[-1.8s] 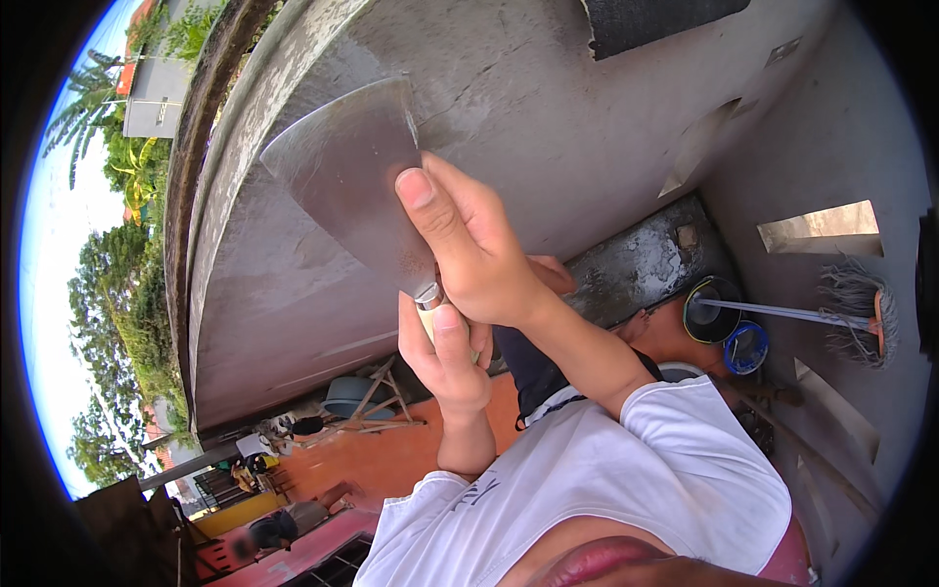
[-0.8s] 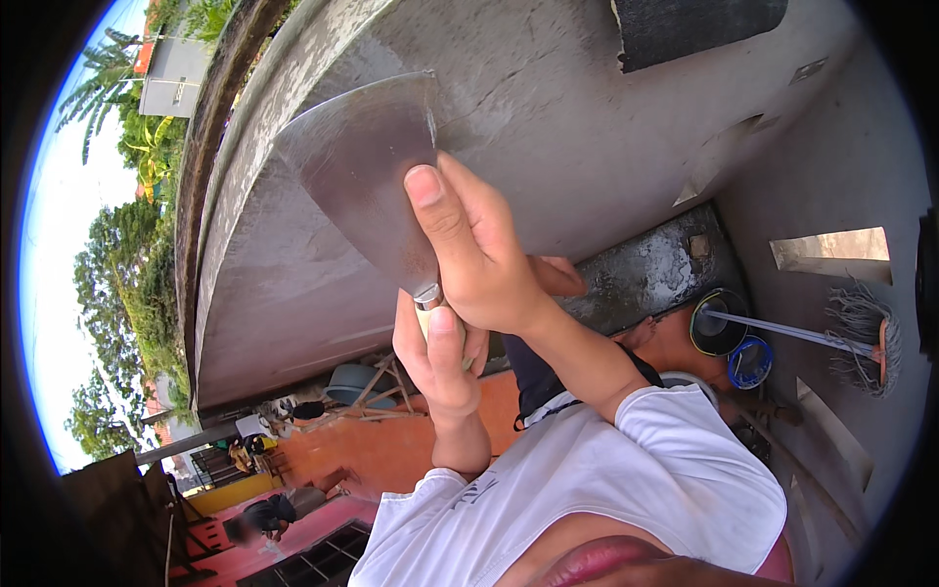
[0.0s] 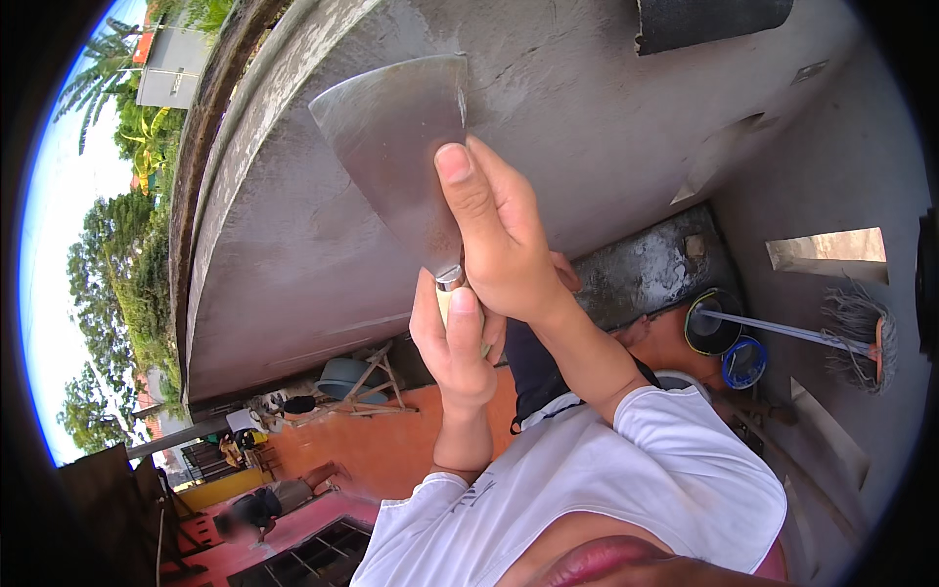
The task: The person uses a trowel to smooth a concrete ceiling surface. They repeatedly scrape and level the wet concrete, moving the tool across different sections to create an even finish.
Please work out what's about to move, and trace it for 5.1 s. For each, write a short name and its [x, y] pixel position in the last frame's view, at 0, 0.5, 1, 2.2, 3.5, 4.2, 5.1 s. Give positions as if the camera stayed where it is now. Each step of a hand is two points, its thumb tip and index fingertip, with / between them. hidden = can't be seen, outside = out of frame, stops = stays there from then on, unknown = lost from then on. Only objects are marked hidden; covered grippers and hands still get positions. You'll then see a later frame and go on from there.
metal scraper trowel with cream handle: [414, 179] [423, 185] [437, 160] [435, 181] [428, 181] [452, 180] [411, 158]
left hand: [452, 290]/[474, 258] [467, 286]/[495, 258] [518, 255]/[530, 237] [506, 278]/[506, 238] [503, 279]/[504, 247] [506, 275]/[522, 253] [475, 278]/[524, 257]
right hand: [449, 139]/[422, 196] [453, 163]/[462, 215] [469, 129]/[468, 180] [473, 149]/[472, 206] [474, 148]/[468, 210] [478, 153]/[455, 195] [439, 130]/[440, 196]

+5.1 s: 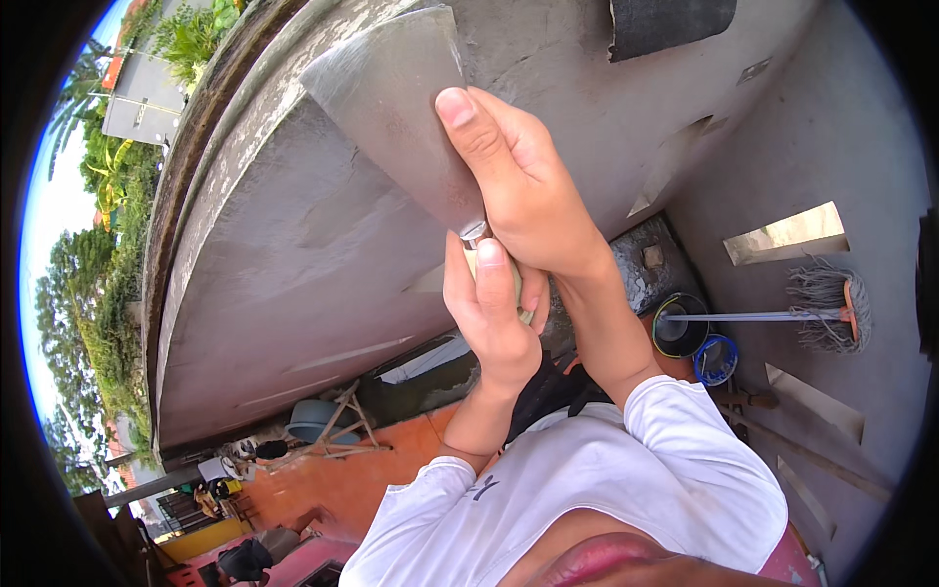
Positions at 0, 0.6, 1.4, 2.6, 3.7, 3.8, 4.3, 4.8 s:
metal scraper trowel with cream handle: [420, 138] [452, 127] [450, 138] [417, 306] [467, 154] [467, 150] stops
left hand: [480, 252]/[518, 237] [521, 231]/[536, 250] [514, 243]/[534, 271] [450, 347]/[461, 339] [511, 257]/[542, 226] [512, 259]/[545, 224] [504, 256]/[553, 247] [512, 242]/[553, 226]
right hand: [458, 104]/[445, 174] [487, 84]/[438, 138] [483, 90]/[428, 140] [400, 173]/[339, 90] [495, 96]/[485, 119] [500, 87]/[487, 116] [486, 99]/[477, 130] [481, 92]/[476, 130]

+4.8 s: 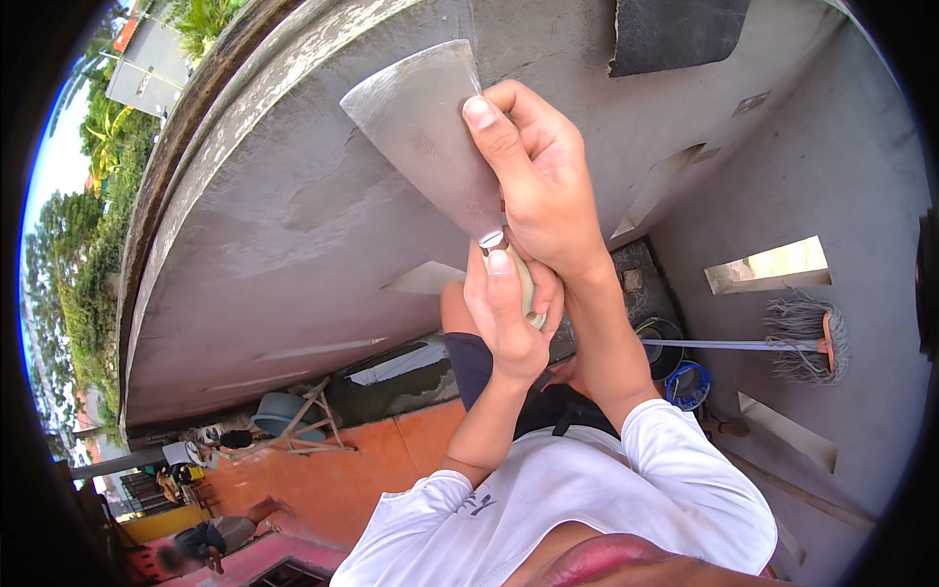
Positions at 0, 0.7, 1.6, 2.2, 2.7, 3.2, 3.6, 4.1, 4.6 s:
metal scraper trowel with cream handle: [446, 157] [445, 132] [465, 136] [449, 138] [446, 130] [444, 140] [430, 153] [441, 129] [434, 104]
left hand: [488, 255]/[532, 243] [489, 241]/[530, 244] [510, 239]/[546, 242] [494, 245]/[533, 235] [494, 239]/[530, 234] [479, 247]/[518, 238] [465, 259]/[507, 243] [475, 245]/[523, 241] [470, 225]/[515, 225]
right hand: [473, 103]/[463, 140] [482, 80]/[458, 121] [508, 83]/[483, 126] [489, 80]/[464, 122] [487, 76]/[459, 118] [484, 82]/[455, 124] [472, 96]/[448, 146] [484, 74]/[460, 125] [486, 52]/[450, 99]

